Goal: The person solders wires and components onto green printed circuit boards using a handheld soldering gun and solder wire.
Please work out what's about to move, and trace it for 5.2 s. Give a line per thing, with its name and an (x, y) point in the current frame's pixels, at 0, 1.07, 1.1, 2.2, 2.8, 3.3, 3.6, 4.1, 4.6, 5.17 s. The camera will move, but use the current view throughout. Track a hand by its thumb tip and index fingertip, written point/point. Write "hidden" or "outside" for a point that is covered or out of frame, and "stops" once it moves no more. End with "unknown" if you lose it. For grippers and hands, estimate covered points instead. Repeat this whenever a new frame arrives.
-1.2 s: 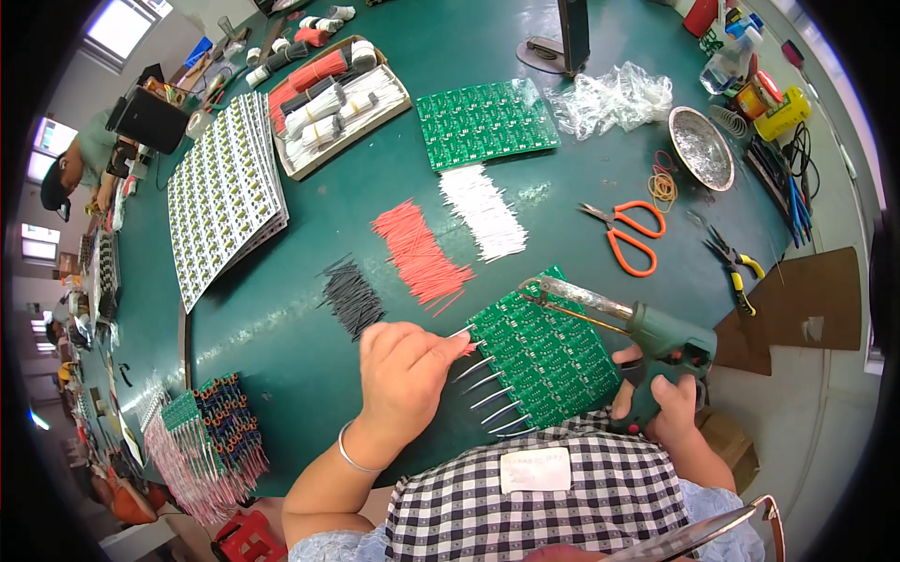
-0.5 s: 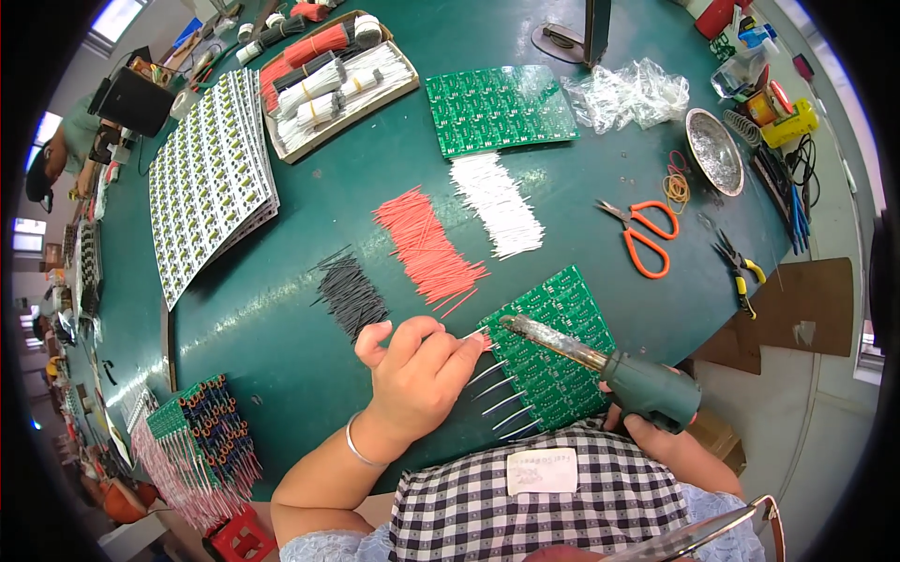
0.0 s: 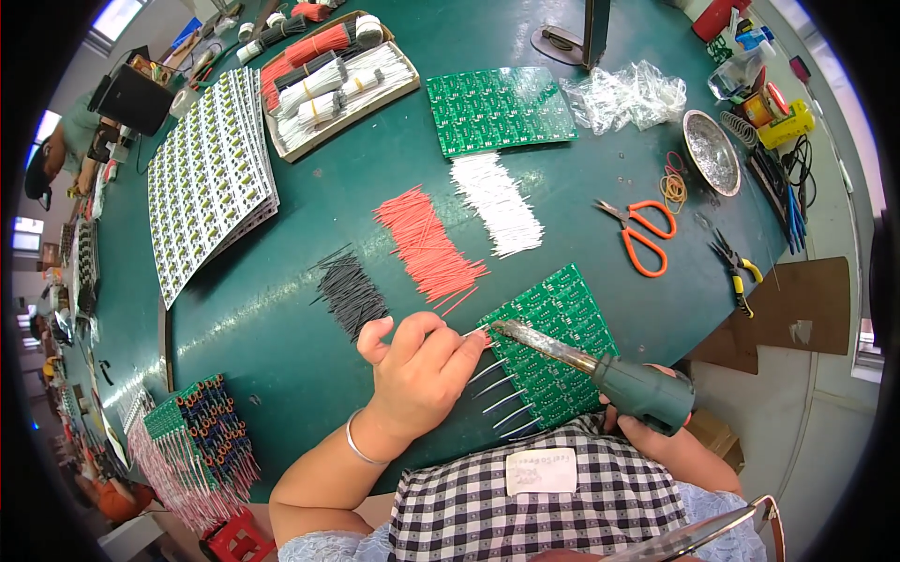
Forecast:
green soldering gun: (629, 384) (656, 374) (654, 374) (627, 395) (636, 393) (643, 400) (643, 405) (628, 405) (625, 404) (645, 403)
small bunch of short red wires: (482, 339) (481, 336) (481, 336) (492, 353) (493, 352) (488, 353) (497, 365) stops
left hand: (468, 344)/(474, 341) (465, 342)/(476, 340) (465, 342)/(475, 340) (480, 357)/(483, 357) (479, 356)/(484, 356) (472, 354)/(482, 355) (482, 372)/(487, 371) stops
right hand: (610, 428)/(608, 385) (638, 414)/(633, 368) (638, 415)/(633, 368) (607, 424)/(618, 389) (617, 423)/(614, 400) (622, 428)/(623, 397) (625, 433)/(627, 395) (613, 434)/(614, 408) (613, 432)/(614, 405) (634, 431)/(626, 398)

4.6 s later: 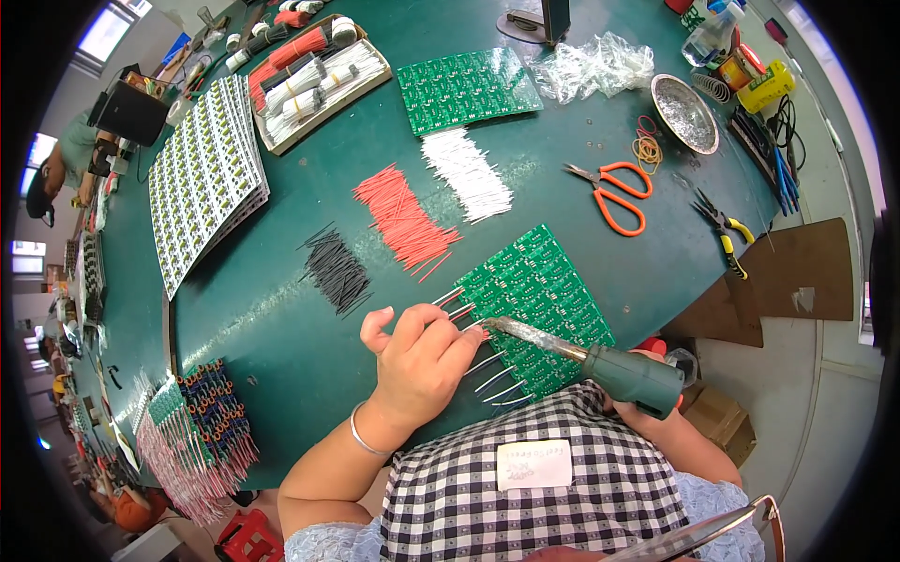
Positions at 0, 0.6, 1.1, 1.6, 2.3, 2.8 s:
green soldering gun: (616, 371) (636, 368) (639, 379) (626, 382) (631, 379) (622, 380)
small bunch of short red wires: (481, 333) (481, 333) (492, 351) stops
left hand: (468, 337)/(473, 338) (465, 336)/(473, 338) (473, 353)/(483, 355) stops
right hand: (606, 402)/(605, 372) (625, 397)/(616, 365) (620, 410)/(620, 388) (613, 415)/(611, 393) (614, 411)/(618, 378) (611, 413)/(610, 386)

